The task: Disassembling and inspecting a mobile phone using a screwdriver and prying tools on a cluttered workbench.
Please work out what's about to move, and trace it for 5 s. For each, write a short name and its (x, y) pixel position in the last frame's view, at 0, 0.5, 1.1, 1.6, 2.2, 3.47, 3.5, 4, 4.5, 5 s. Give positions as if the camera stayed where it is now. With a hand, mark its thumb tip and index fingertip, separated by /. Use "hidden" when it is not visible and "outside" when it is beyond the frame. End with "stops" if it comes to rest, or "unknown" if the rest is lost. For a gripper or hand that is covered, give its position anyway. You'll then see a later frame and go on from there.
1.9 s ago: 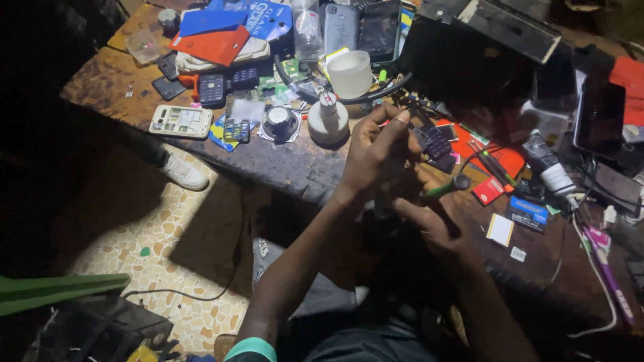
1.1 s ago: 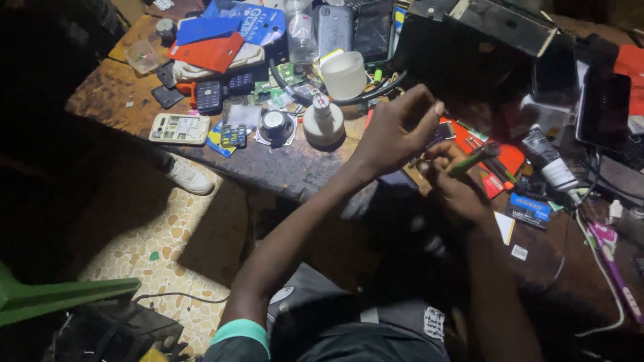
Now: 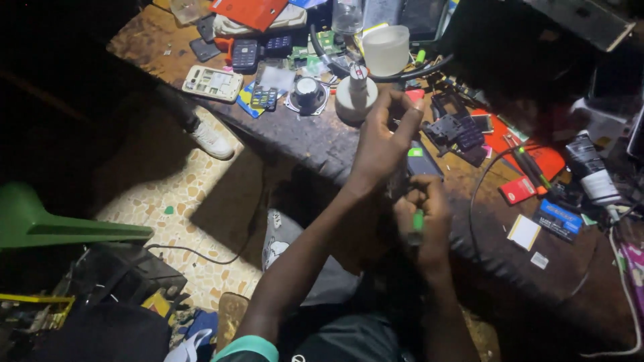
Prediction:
green-handled screwdriver: (418, 219) (461, 219) (443, 298) (416, 294) (473, 303) (486, 272) (486, 270) (478, 292) (481, 271) (489, 294)
phone circuit board with screen: hidden (405, 180) (398, 201) (386, 201) (386, 212) (394, 221) (393, 220) (398, 222) (394, 221) (400, 222)
blue phone housing frame: hidden (405, 178) (396, 200) (382, 200) (385, 209) (394, 218) (393, 217) (398, 219) (395, 218) (401, 219)
left hand: (421, 102)/(414, 108) (394, 140)/(432, 149) (361, 172)/(414, 173) (350, 192)/(394, 180) (346, 176)/(402, 184) (362, 180)/(423, 201) (361, 180)/(422, 202) (371, 180)/(421, 204) (367, 177)/(417, 204) (373, 178)/(425, 205)
right hand: (402, 199)/(410, 182) (408, 196)/(414, 188) (409, 246)/(407, 256) (398, 246)/(399, 246) (435, 254)/(431, 262) (447, 228)/(425, 248) (448, 228)/(426, 248) (441, 241)/(425, 256) (449, 231)/(428, 256) (458, 247)/(437, 263)

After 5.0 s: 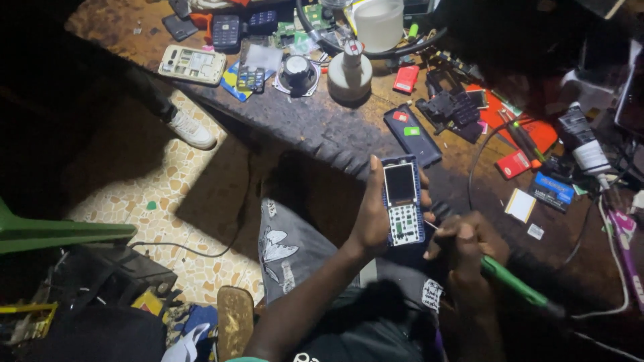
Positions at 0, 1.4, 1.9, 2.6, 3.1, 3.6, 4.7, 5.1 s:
green-handled screwdriver: (496, 268) (494, 255) (482, 254) (493, 242) (493, 246) (474, 279) (479, 285) (502, 280)
phone circuit board with screen: (402, 203) (407, 206) (413, 209) (410, 209) (409, 206) (406, 197) (393, 192) (409, 201)
blue phone housing frame: (402, 200) (407, 203) (414, 204) (412, 205) (411, 203) (405, 195) (391, 190) (408, 198)
left hand: (373, 159)/(427, 184) (381, 163)/(434, 191) (392, 168)/(440, 193) (389, 165)/(437, 196) (385, 159)/(433, 192) (382, 151)/(424, 176) (360, 153)/(411, 169) (381, 155)/(432, 181)
right hand: (464, 225)/(441, 242) (461, 205)/(446, 227) (441, 209)/(425, 222) (465, 209)/(437, 227) (451, 227)/(442, 222) (437, 240)/(424, 257) (449, 247)/(432, 263) (465, 242)/(444, 268)

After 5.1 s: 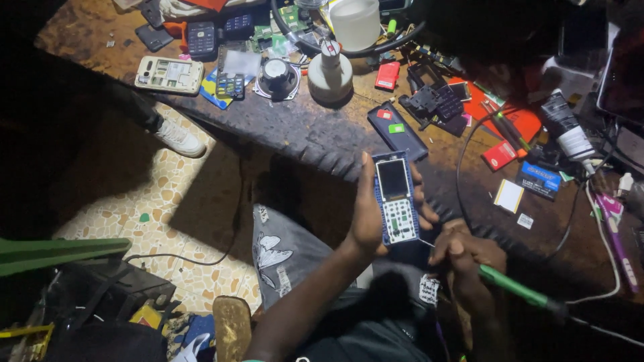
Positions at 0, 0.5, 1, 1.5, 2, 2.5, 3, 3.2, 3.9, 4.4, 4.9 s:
green-handled screwdriver: (493, 276) (482, 270) (476, 273) (481, 258) (479, 270) (439, 252) (437, 247) (437, 246) (446, 220) (443, 207) (411, 229)
phone circuit board with screen: (396, 200) (409, 209) (401, 208) (396, 202) (396, 199) (404, 198) (401, 195) (401, 197) (400, 196) (397, 188) (391, 192)
blue phone housing frame: (395, 197) (410, 204) (401, 204) (395, 199) (395, 196) (402, 192) (399, 190) (398, 190) (385, 193) (380, 184) (384, 183)
left hand: (366, 155)/(418, 179) (383, 173)/(431, 188) (365, 178)/(418, 185) (360, 162)/(414, 178) (361, 158)/(414, 177) (377, 169)/(414, 183) (379, 167)/(419, 180) (377, 167)/(417, 175) (368, 162)/(388, 144) (363, 155)/(382, 140) (369, 153)/(381, 142)
right hand: (455, 239)/(436, 266) (434, 231)/(432, 265) (439, 228)/(425, 264) (452, 223)/(432, 252) (445, 239)/(432, 258) (401, 233)/(428, 227) (395, 220)/(424, 218) (399, 218)/(421, 218) (407, 198)/(418, 200) (407, 192)/(418, 189) (379, 212)/(398, 203)

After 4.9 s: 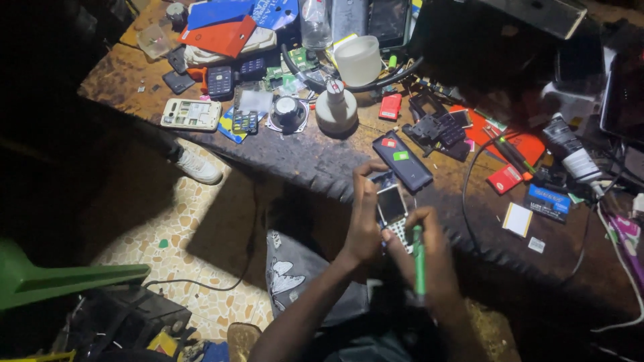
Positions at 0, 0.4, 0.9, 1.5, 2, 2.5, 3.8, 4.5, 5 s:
green-handled screwdriver: (419, 254) (459, 267) (471, 190) (456, 161) (457, 155) (436, 257) (468, 242) (457, 228) (457, 221)
phone circuit board with screen: (395, 219) (400, 236) (403, 249) (403, 235) (401, 235) (397, 224) (418, 215) (416, 209) (420, 206)
blue phone housing frame: (387, 211) (388, 226) (389, 237) (397, 223) (394, 222) (386, 214) (380, 211) (378, 212) (380, 216)
left hand: (371, 184)/(383, 173) (367, 188)/(393, 185) (377, 199)/(409, 197) (387, 182)/(419, 167) (388, 182)/(414, 168) (371, 178)/(396, 173) (372, 174)/(394, 171) (387, 179)/(396, 173) (383, 172)/(398, 173)
right hand: (386, 237)/(405, 229) (432, 234)/(436, 227) (435, 191)/(428, 196) (422, 164)/(408, 188) (432, 155)/(417, 173) (407, 240)/(423, 235) (436, 217)/(427, 213) (424, 210)/(416, 207) (424, 200)/(416, 195)

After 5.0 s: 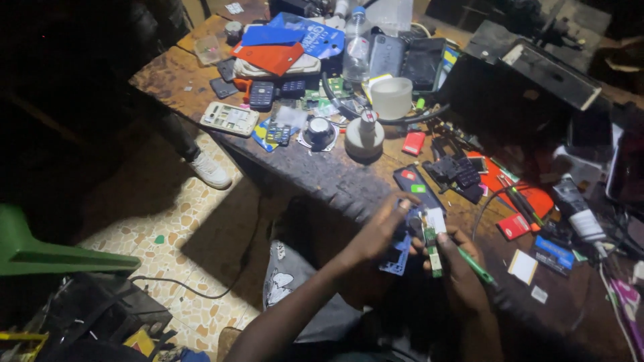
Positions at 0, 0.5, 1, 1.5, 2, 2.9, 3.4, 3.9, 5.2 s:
green-handled screwdriver: (468, 259) (484, 251) (506, 267) (512, 273) (514, 276) (532, 269) (512, 283) (531, 297) (539, 309)
phone circuit board with screen: (434, 240) (444, 229) (457, 236) (464, 240) (465, 242) (478, 244) (470, 253) (483, 261) (491, 266)
blue phone housing frame: (399, 241) (374, 193) (381, 188) (380, 191) (379, 192) (378, 186) stops
left hand: (407, 201)/(418, 204) (373, 165)/(379, 156) (381, 164)/(382, 155) (387, 164)/(380, 156) (387, 164)/(378, 157) (477, 276)/(452, 255) (459, 252)/(449, 268) (464, 287)/(464, 279) (464, 295)/(460, 283)
right hand: (439, 235)/(431, 229) (455, 221)/(446, 225) (472, 232)/(461, 229) (478, 242)/(464, 237) (479, 244)/(464, 234) (482, 244)/(477, 240) (474, 248)/(464, 247) (495, 263)/(487, 255) (501, 269)/(496, 261)

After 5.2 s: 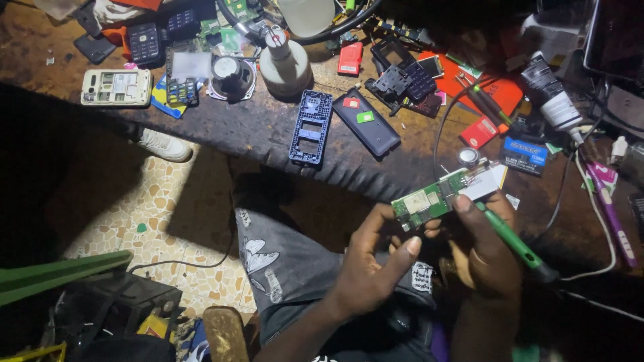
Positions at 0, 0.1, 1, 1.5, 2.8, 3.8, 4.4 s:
green-handled screwdriver: (504, 231) (503, 231) (495, 240) (499, 242) (445, 308) (467, 290) (497, 292)
phone circuit board with screen: (447, 196) (445, 196) (444, 201) (444, 205) (400, 203) (420, 213) (422, 218)
left hand: (416, 242)/(413, 225) (417, 234)/(421, 222) (419, 233)/(425, 223) (410, 237)/(396, 261) (418, 209)/(409, 207) (397, 195)/(424, 188) (434, 226)/(431, 199)
right hand: (459, 196)/(455, 185) (457, 196)/(454, 182) (456, 205)/(456, 183) (457, 209)/(455, 188) (405, 266)/(415, 265) (443, 257)/(439, 250) (465, 258)/(456, 259)

